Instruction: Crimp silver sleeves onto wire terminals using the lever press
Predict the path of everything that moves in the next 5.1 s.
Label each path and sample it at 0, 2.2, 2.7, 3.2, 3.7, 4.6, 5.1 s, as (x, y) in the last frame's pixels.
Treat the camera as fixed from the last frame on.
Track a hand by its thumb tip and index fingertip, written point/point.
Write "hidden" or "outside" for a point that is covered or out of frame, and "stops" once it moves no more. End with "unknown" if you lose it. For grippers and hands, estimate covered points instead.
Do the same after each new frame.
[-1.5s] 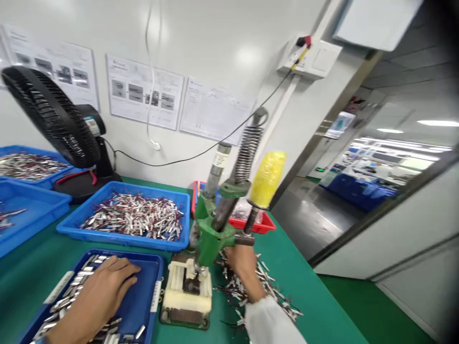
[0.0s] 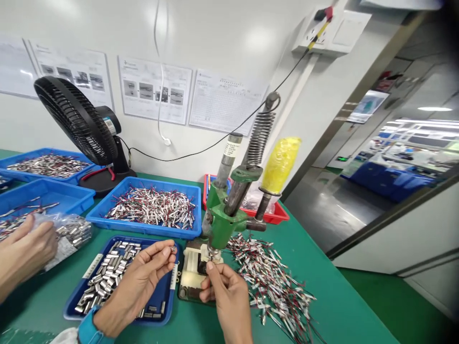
left hand: (173, 252)/(173, 243) (217, 258)/(213, 255) (162, 246)/(162, 239) (177, 254)/(171, 250) (168, 251)/(170, 243) (178, 254)/(177, 249) (170, 258)/(169, 246)

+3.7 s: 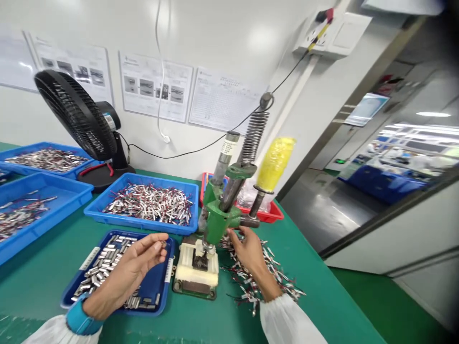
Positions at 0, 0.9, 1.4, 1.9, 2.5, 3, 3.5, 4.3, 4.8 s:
yellow-handled press lever: (275, 164) (275, 164) (275, 164) (275, 164) (275, 164) (275, 164) (331, 250) (278, 164) (278, 164)
silver sleeve: hidden (171, 249) (164, 249) (179, 248) (204, 247) (205, 246) (204, 260) hidden hidden
wire terminal with red and black leads: hidden hidden hidden (208, 255) (206, 253) (207, 253) (205, 267) hidden hidden
left hand: (164, 244)/(167, 237) (174, 248)/(174, 244) (166, 252)/(166, 240) (181, 248)/(179, 244) (205, 244)/(203, 231) (204, 249)/(209, 234) (202, 250)/(203, 243) (159, 221)/(161, 217) (147, 250)/(151, 258)
right hand: (230, 229)/(230, 230) (249, 240)/(247, 248) (230, 231)/(227, 231) (210, 257)/(208, 264) (204, 256)/(204, 273) (228, 258)/(229, 267) (362, 178)/(324, 169) (229, 239)/(231, 240) (231, 254)/(238, 247)

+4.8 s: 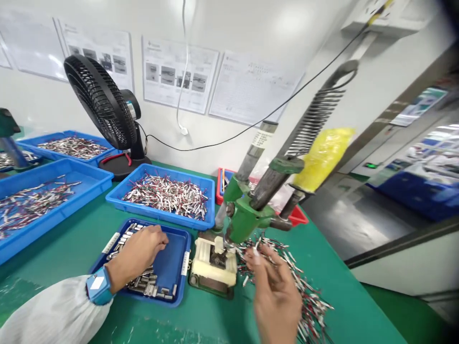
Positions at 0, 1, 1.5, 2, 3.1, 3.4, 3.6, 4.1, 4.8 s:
wire terminal with red and black leads: (255, 251) (223, 249) (229, 251) (229, 258) hidden hidden hidden hidden hidden
wire terminal with red and black leads: hidden hidden hidden hidden (276, 238) (277, 263) (263, 269) (224, 254) (225, 253)
left hand: (163, 240)/(166, 249) (225, 240)/(226, 228) (223, 246)/(226, 230) (222, 247)/(223, 241) (156, 243)/(159, 248) (164, 239)/(167, 240) (162, 241)/(161, 240) (196, 239)/(195, 236) (225, 244)/(223, 250)
right hand: (255, 254)/(260, 248) (225, 252)/(224, 271) (260, 253)/(259, 256) unknown

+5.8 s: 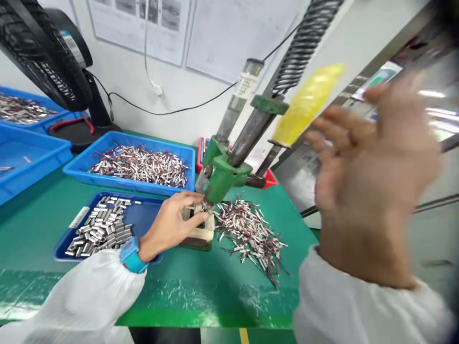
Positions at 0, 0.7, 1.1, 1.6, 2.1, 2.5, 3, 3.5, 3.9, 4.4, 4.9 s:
silver sleeve: hidden hidden hidden hidden hidden hidden (196, 207) (206, 207) (206, 209) (204, 209) (201, 209)
wire terminal with red and black leads: hidden hidden (226, 217) (200, 218) (200, 217) (200, 217) (201, 216) (204, 214) (205, 217) (204, 215) (201, 215)
left hand: (207, 211)/(207, 203) (134, 199)/(137, 198) (147, 206)/(150, 209) (163, 212)/(166, 207) (160, 211)/(166, 209) (165, 210)/(168, 211) (191, 205)/(196, 202) (210, 205)/(210, 200) (203, 206)/(207, 203) (200, 211)/(202, 200) (200, 210)/(201, 204)

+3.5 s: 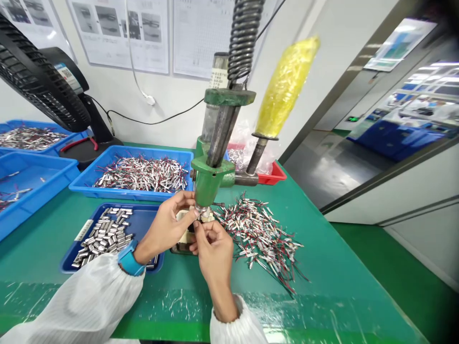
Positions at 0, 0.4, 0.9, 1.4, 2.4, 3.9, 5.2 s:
wire terminal with red and black leads: hidden hidden hidden hidden (259, 200) (197, 219) (204, 220)
left hand: (200, 208)/(200, 203) (193, 210)/(197, 206) (191, 215)/(193, 204) (190, 214)/(193, 208) (206, 213)/(201, 220) (155, 217)/(158, 217) (195, 211)/(201, 196)
right hand: (195, 219)/(198, 234) (194, 221)/(199, 236) (279, 126)/(290, 123) unknown

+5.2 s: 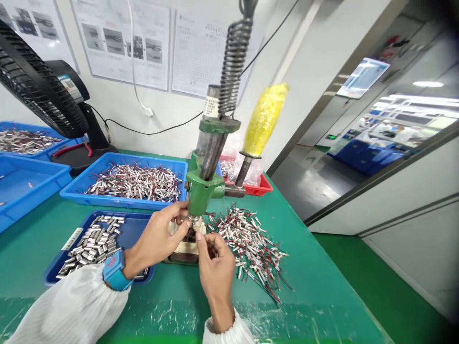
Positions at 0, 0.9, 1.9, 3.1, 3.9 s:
wire terminal with red and black leads: (196, 229) (185, 229) hidden hidden hidden
wire terminal with red and black leads: hidden hidden (228, 207) (190, 227) (188, 232)
left hand: (188, 220)/(194, 206) (183, 223)/(186, 216) (121, 223)/(125, 223) (189, 217)/(193, 217) (185, 222)/(187, 215)

